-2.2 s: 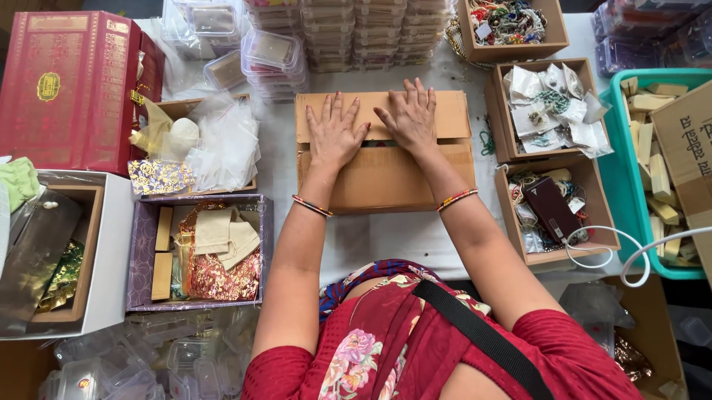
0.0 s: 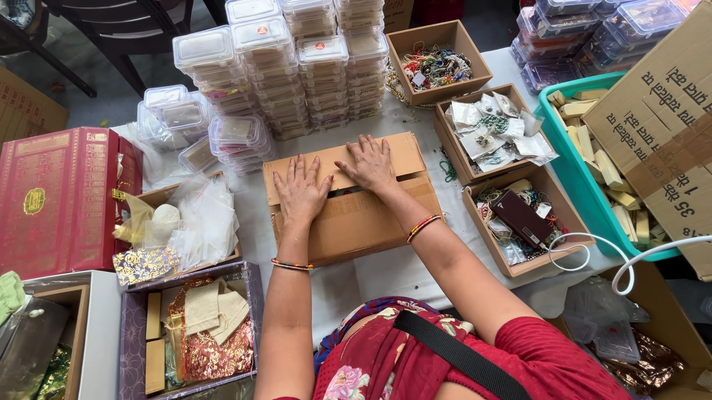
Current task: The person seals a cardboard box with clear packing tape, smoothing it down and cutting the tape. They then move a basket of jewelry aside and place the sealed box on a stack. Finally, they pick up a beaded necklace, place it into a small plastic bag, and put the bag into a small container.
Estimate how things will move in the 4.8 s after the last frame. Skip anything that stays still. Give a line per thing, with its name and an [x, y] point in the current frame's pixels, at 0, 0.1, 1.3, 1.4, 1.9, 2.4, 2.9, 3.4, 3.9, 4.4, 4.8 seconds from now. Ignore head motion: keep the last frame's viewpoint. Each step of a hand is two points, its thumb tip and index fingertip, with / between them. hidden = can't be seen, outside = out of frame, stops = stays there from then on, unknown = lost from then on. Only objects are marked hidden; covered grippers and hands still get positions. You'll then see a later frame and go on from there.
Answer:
left hand: [330, 178]/[315, 158] [330, 178]/[315, 158] [328, 176]/[313, 156] [328, 176]/[313, 156] [331, 177]/[310, 154] [332, 177]/[311, 156] [315, 180]/[288, 161] [287, 236]/[267, 213] [287, 225]/[279, 214] [290, 216]/[275, 208] [292, 216]/[273, 203]
right hand: [337, 164]/[350, 143] [337, 164]/[350, 143] [336, 162]/[349, 142] [336, 162]/[349, 142] [340, 173]/[350, 144] [360, 143]/[348, 134] [379, 152]/[390, 128] [474, 166]/[454, 160] [424, 154]/[426, 163] [415, 160]/[422, 163] [417, 159]/[424, 161]

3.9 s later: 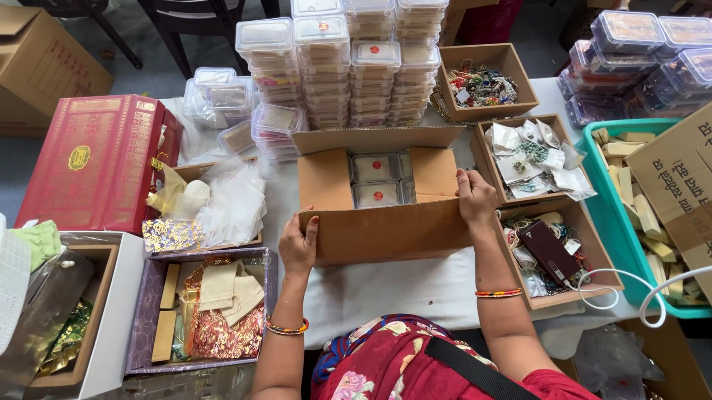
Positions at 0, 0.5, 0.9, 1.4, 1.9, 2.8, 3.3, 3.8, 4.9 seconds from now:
left hand: [316, 218]/[308, 207] [319, 210]/[304, 200] [320, 210]/[304, 195] [390, 194]/[381, 167] [394, 200]/[361, 165] [387, 197]/[368, 183] [386, 196]/[369, 185] [385, 209]/[364, 183] [373, 197]/[340, 174]
right hand: [460, 169]/[460, 178] [448, 174]/[454, 178] [450, 173]/[456, 176] [392, 158]/[393, 120] [391, 165]/[385, 162] [391, 201]/[389, 181] [394, 205]/[393, 185] [392, 210]/[396, 184] [394, 208]/[400, 183]

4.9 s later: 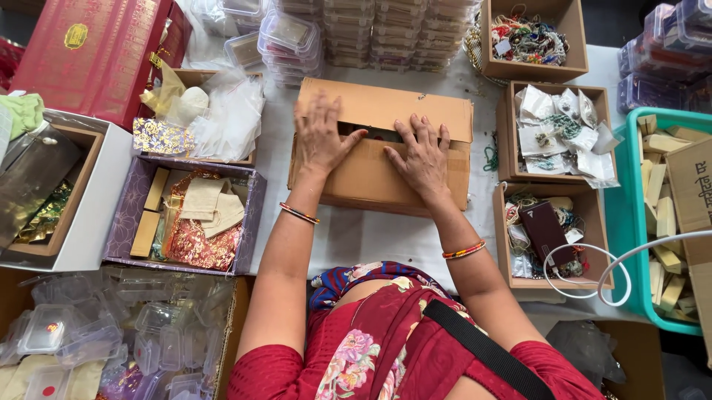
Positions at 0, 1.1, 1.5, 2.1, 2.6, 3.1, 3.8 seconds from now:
left hand: [366, 132]/[337, 99] [354, 154]/[322, 113] [353, 150]/[322, 111] [349, 146]/[311, 112] [336, 129]/[310, 104] [335, 130]/[312, 106] [346, 125]/[338, 102]
right hand: [386, 149]/[399, 122] [384, 150]/[394, 127] [352, 101]/[368, 91] [331, 106]/[353, 81] [333, 104]/[353, 83] [345, 113]/[353, 92] [345, 112]/[362, 88]

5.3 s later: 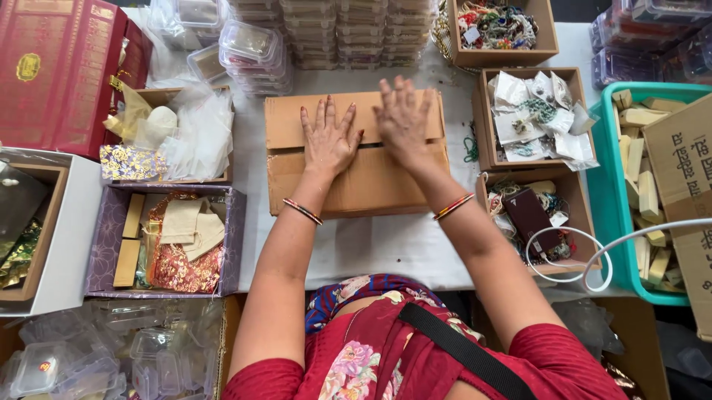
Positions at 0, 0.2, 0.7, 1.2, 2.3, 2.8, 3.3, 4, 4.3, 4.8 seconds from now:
roll of brown packing tape: hidden hidden hidden hidden hidden hidden hidden [224, 227] [241, 219] [244, 206]
left hand: [360, 131]/[352, 102] [355, 130]/[350, 103] [357, 132]/[351, 104] [289, 102]/[247, 88] [287, 116]/[250, 111] [283, 117]/[253, 114] [284, 114]/[253, 110] stops
right hand: [377, 107]/[388, 79] [360, 110]/[369, 83] [355, 115]/[368, 86] [354, 117]/[368, 89] [355, 95]/[375, 92] [323, 102]/[350, 92] [311, 102]/[317, 82] [211, 245]/[194, 203] [226, 243]/[204, 215] [283, 259]/[262, 251]

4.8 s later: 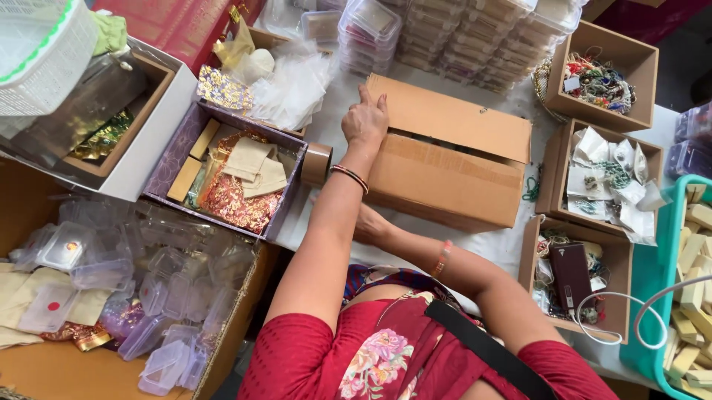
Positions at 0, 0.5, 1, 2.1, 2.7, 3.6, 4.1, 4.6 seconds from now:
roll of brown packing tape: [317, 164] [370, 149] [437, 130] [414, 108] [422, 121] [448, 124] [419, 119] [430, 115]
left hand: [383, 94]/[356, 82] [382, 94]/[355, 80] [393, 111]/[394, 92] [378, 99]/[402, 93] [407, 104]/[423, 101] [442, 158]/[433, 121] [433, 167]/[407, 121] [434, 166]/[425, 127]
right hand: [334, 226]/[319, 212] [336, 229]/[330, 219] [452, 160]/[453, 142] [441, 133]/[436, 118] [439, 145]/[437, 118] [467, 139]/[470, 126] [419, 148]/[454, 108] [426, 151]/[461, 114]

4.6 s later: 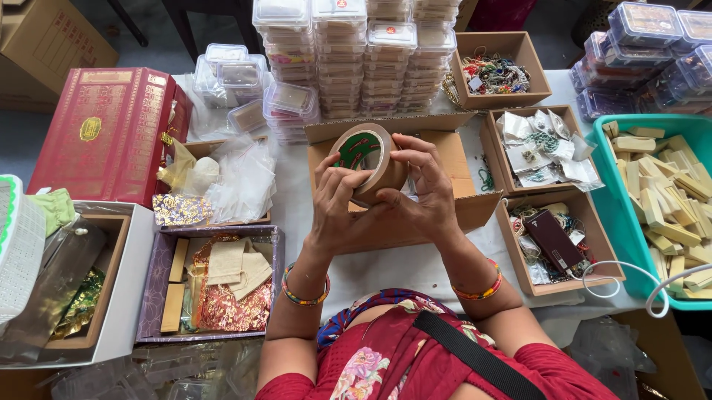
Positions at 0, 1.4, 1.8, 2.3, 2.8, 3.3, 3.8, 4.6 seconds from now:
roll of brown packing tape: [368, 163] [366, 165] [364, 161] [359, 164] [361, 170] [364, 174] [367, 152] [386, 170]
left hand: [391, 203]/[369, 176] [397, 208]/[367, 183] [396, 202]/[367, 178] [395, 203]/[366, 184] [398, 208]/[369, 193] [402, 213]/[375, 194] [387, 187]/[381, 162] [409, 204]/[390, 171]
right hand: [378, 194]/[393, 154] [394, 195]/[408, 169] [389, 189]/[408, 170] [389, 193]/[406, 184] [400, 198]/[435, 181] [411, 180]/[438, 183] [405, 197]/[414, 204] [383, 221]/[421, 184]

